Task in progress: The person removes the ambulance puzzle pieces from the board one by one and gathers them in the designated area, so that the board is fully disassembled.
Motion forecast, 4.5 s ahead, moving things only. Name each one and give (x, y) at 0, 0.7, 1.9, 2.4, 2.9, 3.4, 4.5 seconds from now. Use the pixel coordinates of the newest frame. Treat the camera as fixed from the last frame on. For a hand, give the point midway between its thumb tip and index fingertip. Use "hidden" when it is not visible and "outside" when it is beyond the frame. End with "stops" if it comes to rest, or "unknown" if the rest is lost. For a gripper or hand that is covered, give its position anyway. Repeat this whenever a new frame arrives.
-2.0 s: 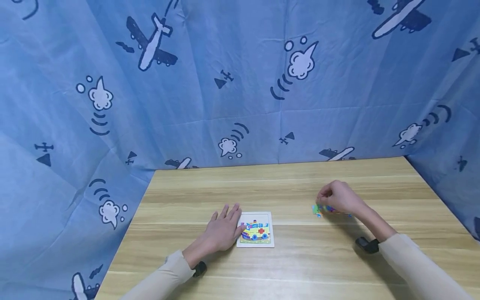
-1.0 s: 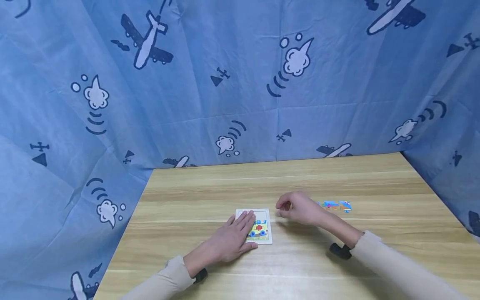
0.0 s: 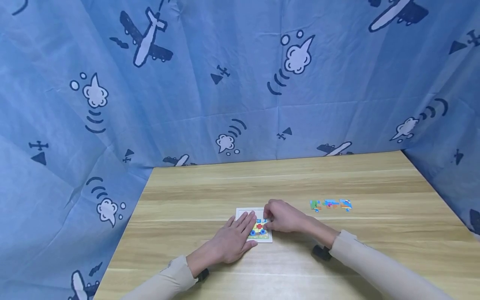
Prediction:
puzzle piece with red cross: (261, 225) (261, 224) (257, 218) (261, 206) (281, 195) (302, 190) (346, 212)
right hand: (274, 224) (274, 223) (271, 218) (275, 204) (294, 194) (316, 188) (361, 210)

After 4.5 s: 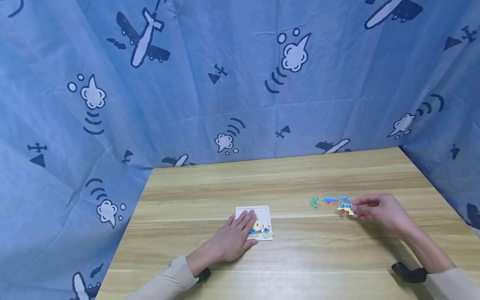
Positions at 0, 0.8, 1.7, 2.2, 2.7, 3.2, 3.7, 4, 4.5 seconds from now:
puzzle piece with red cross: (345, 209) (351, 217) stops
right hand: (359, 207) (365, 214) (349, 202) (303, 211) (277, 228) (263, 223) stops

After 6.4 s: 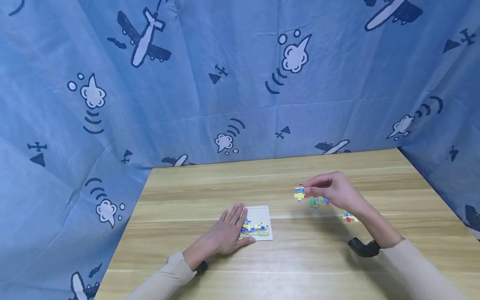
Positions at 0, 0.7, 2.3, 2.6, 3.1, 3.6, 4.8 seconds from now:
yellow puzzle piece with blue window: (299, 193) (330, 201) (333, 215) stops
right hand: (312, 190) (342, 199) (343, 212) (343, 213) (332, 193) (288, 198) (254, 222)

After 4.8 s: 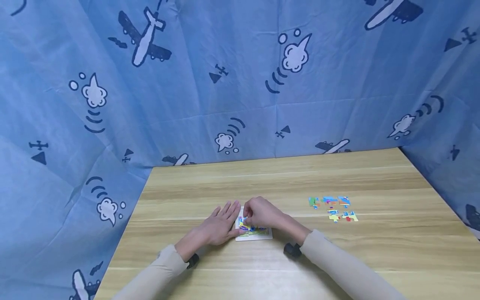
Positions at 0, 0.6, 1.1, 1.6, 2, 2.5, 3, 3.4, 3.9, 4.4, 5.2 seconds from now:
puzzle piece with blue windshield: (244, 221) (244, 222) (243, 221) (242, 209) (254, 195) (282, 190) (305, 198) (318, 210) (321, 214) stops
right hand: (254, 221) (255, 219) (254, 219) (251, 207) (265, 192) (295, 189) (317, 196) (330, 207) (331, 213) (328, 213) (325, 212)

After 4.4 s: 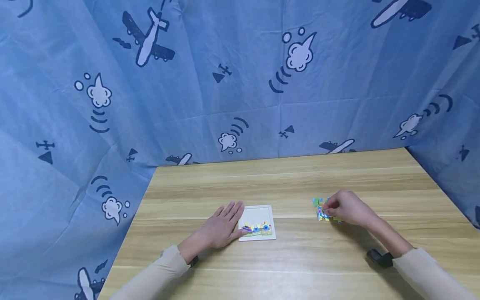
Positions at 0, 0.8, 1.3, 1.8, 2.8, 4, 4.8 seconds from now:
corner puzzle piece with blue wheel: (266, 229) (266, 229) (266, 229) (266, 229) (267, 228) (270, 229) (312, 211)
right hand: (332, 213) (329, 213) (305, 213) (281, 224) (274, 228) (280, 227) (324, 212)

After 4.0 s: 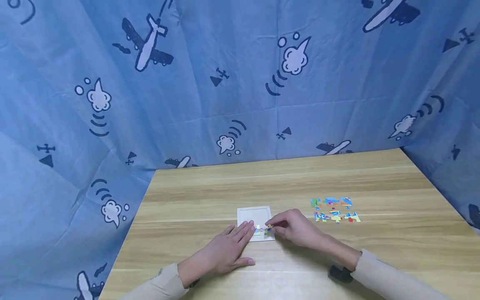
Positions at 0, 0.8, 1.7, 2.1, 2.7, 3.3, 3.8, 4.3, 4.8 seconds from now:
corner puzzle piece with blue wheel: (269, 229) (310, 210) (355, 231) (361, 232) stops
right hand: (278, 227) (321, 211) (366, 229) (371, 230) (371, 229) (372, 224) (341, 203) (291, 208) (267, 223)

